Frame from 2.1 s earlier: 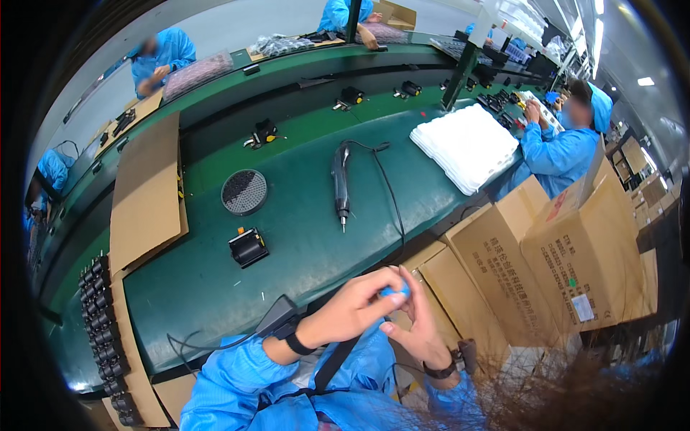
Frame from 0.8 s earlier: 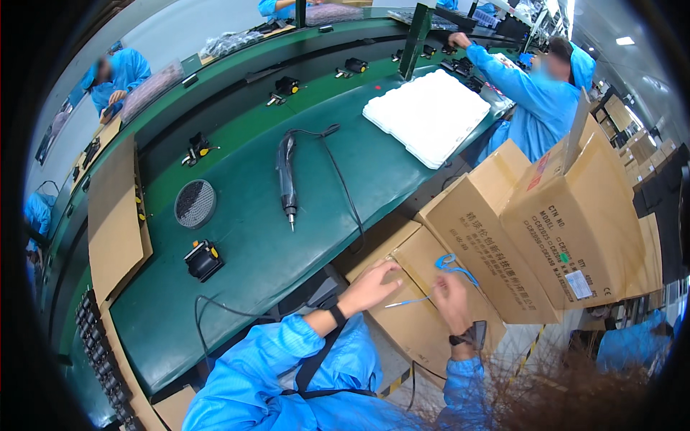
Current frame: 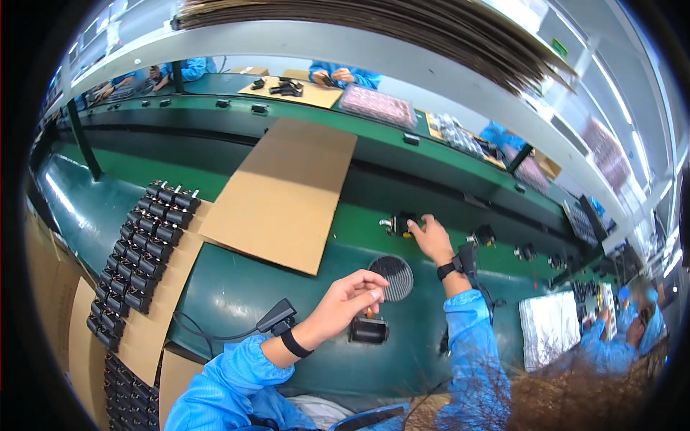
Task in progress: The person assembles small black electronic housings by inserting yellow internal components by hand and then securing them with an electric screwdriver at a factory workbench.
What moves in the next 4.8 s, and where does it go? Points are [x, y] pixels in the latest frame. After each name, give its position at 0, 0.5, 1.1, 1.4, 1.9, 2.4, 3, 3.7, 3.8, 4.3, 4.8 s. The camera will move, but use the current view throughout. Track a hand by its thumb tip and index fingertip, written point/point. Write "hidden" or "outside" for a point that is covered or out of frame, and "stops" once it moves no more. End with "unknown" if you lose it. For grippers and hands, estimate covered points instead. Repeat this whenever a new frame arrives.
black housing with yellow gear: [405, 223] [366, 277] [360, 266] [362, 270] [367, 274] [371, 277] [380, 291] [385, 294] [385, 294] [352, 275] [229, 215]
small component with orange ribbon cable: [388, 225] [388, 225] [405, 237] [404, 235] [423, 272] [389, 290] [382, 289] [387, 291] [386, 291] [351, 254] hidden
left hand: [378, 291]/[386, 283] [356, 268]/[366, 270] [359, 279]/[363, 257] [344, 264]/[361, 259] [348, 268]/[366, 260] [368, 290]/[369, 261] [378, 305]/[377, 276] [373, 296]/[380, 281] [373, 299]/[380, 281] [337, 293]/[349, 255] [223, 229]/[226, 200]
right hand: [411, 221]/[423, 216] [371, 259]/[364, 254] [411, 225]/[410, 224] [405, 234]/[403, 218] [423, 273]/[428, 259] [392, 290]/[405, 276] [390, 295]/[405, 277] [398, 292]/[405, 262] [395, 290]/[402, 263] [405, 283]/[405, 261] [468, 268]/[462, 248]

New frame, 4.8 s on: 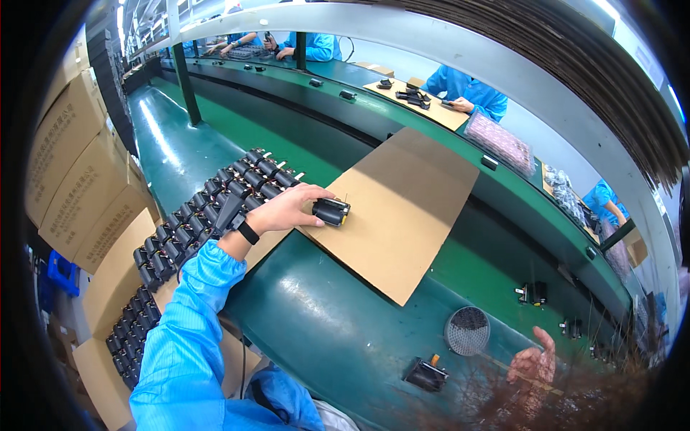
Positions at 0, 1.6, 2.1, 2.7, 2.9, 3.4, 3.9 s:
black housing with yellow gear: [536, 292] [443, 334] [444, 329] [452, 321] [447, 320] [451, 332] [449, 339]
small component with orange ribbon cable: [522, 292] [508, 284] [505, 293] [472, 333] [450, 340] stops
left hand: [320, 222]/[332, 194] [436, 330]/[448, 315] [428, 322]/[444, 319] [435, 324]/[450, 306] [435, 327]/[446, 306] [439, 348]/[454, 315] [440, 355]/[456, 319]
right hand: [541, 350]/[542, 324] [502, 290]/[516, 281] [515, 284]/[516, 282] [474, 335]/[493, 318] [449, 342]/[470, 327] [449, 345]/[468, 335] [451, 345]/[470, 336]

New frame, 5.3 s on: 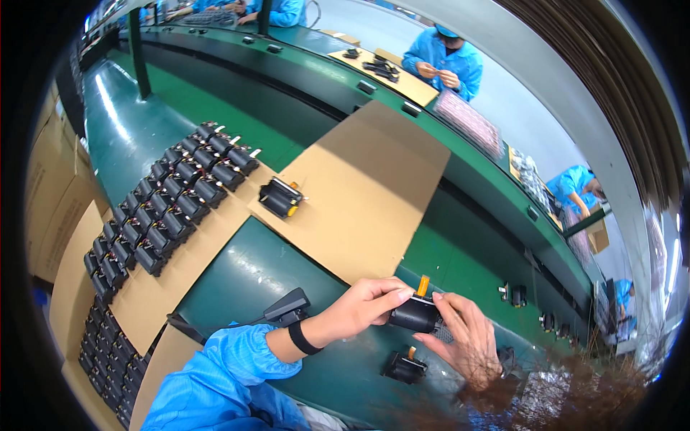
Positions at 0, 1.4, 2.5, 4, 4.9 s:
black housing with yellow gear: [415, 314] [302, 173] stops
black housing with yellow gear: [519, 295] hidden [403, 315] [405, 313] [411, 322]
small component with orange ribbon cable: [505, 291] hidden [486, 281] [424, 323] [409, 317]
left hand: [406, 290]/[414, 301] [392, 285]/[397, 286] [407, 325]/[417, 307] [410, 326]/[416, 291] [410, 342]/[421, 300]
right hand: [421, 334]/[435, 294] [454, 236]/[458, 225] [482, 288]/[493, 278] [426, 326]/[444, 307] [421, 335]/[440, 310]

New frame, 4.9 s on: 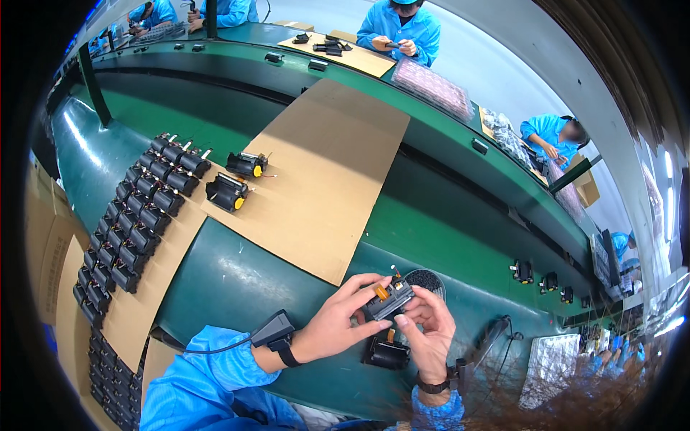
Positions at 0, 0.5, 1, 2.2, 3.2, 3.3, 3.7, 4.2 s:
black housing with yellow gear: [388, 303] [397, 320] [396, 314] [262, 145] stops
black housing with yellow gear: [524, 272] [524, 272] [524, 272] [524, 272] [492, 255] [452, 276] [394, 309] [403, 308]
small component with orange ribbon cable: [389, 297] [398, 310] [400, 305] hidden hidden hidden hidden hidden
small component with orange ribbon cable: [514, 269] [514, 269] [514, 269] [514, 269] [514, 269] [514, 269] [498, 264] [489, 262]
left hand: [384, 325]/[389, 278] [381, 309]/[395, 304] [384, 318]/[394, 297] [330, 238]/[351, 243] [365, 293]/[376, 291] [373, 299]/[385, 293] [375, 299]/[390, 292] [371, 303]/[384, 290]
right hand: [396, 316]/[414, 287] [392, 316]/[398, 298] [409, 315]/[427, 278] [297, 163]/[297, 130] [499, 253]/[498, 250] [458, 272]/[458, 266] [475, 256]/[483, 249] [492, 256]/[492, 254]

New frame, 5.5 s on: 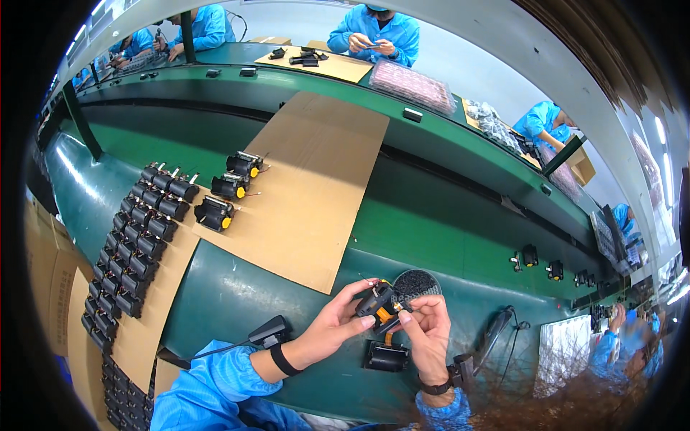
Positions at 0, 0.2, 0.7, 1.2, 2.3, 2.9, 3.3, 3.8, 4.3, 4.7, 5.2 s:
black housing with yellow gear: [374, 301] [378, 307] [390, 324] [390, 330] [366, 310] [267, 138] [259, 147] stops
black housing with yellow gear: [529, 255] [529, 255] [529, 255] [529, 255] [529, 255] [529, 255] [529, 255] [487, 268] [425, 283] [386, 318] [375, 304]
small component with orange ribbon cable: [390, 316] [381, 313] [392, 315] [394, 322] [367, 289] hidden hidden hidden hidden hidden hidden
small component with orange ribbon cable: [515, 261] [515, 261] [515, 261] [515, 261] [515, 261] [515, 261] [515, 261] [515, 261] [515, 261] [479, 252] [474, 251]
left hand: [372, 320]/[375, 279] [375, 330]/[377, 285] [358, 313]/[368, 305] [359, 316]/[366, 312] [356, 290]/[372, 293] [317, 255]/[339, 251] [316, 257]/[335, 250] [347, 291]/[357, 285] [368, 308]/[383, 305] [372, 317]/[386, 306] [367, 311]/[379, 293]
right hand: [401, 312]/[413, 300] [395, 315]/[406, 303] [372, 329]/[387, 290] [372, 325]/[377, 304] [386, 327]/[383, 297] [278, 143]/[295, 130] [279, 142]/[291, 136] [491, 222]/[503, 211] [431, 300]/[443, 257] [472, 261]/[484, 246] [469, 258]/[477, 248]

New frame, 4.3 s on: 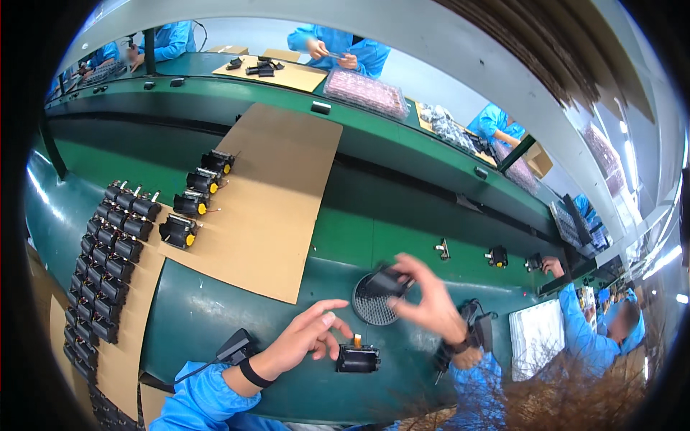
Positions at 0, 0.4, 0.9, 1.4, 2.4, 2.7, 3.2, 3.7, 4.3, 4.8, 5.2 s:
black housing with yellow gear: [383, 284] [348, 319] [340, 308] [343, 310] [339, 293] [341, 292] [347, 299] [359, 303] [365, 321] [347, 307] [280, 156]
small component with orange ribbon cable: [443, 249] [435, 250] [432, 249] [432, 252] [358, 302] [362, 309] [352, 303] [357, 300] [366, 309] [348, 286] hidden
left hand: [331, 314]/[346, 310] [337, 322]/[349, 310] [331, 317]/[341, 299] [333, 320]/[341, 297] [323, 305]/[329, 277] [330, 311]/[328, 276] [337, 320]/[334, 281] [340, 322]/[341, 292] [341, 323]/[354, 310] [317, 297]/[331, 295] [239, 257]/[279, 255]
right hand: [393, 301]/[399, 259] [429, 259]/[440, 244] [427, 257]/[433, 247] [440, 242]/[435, 247] [359, 307]/[368, 287] [362, 310]/[372, 291] [354, 310]/[367, 294] [352, 316]/[371, 286] [352, 319]/[363, 285] [350, 327]/[341, 292] [271, 175]/[282, 148]

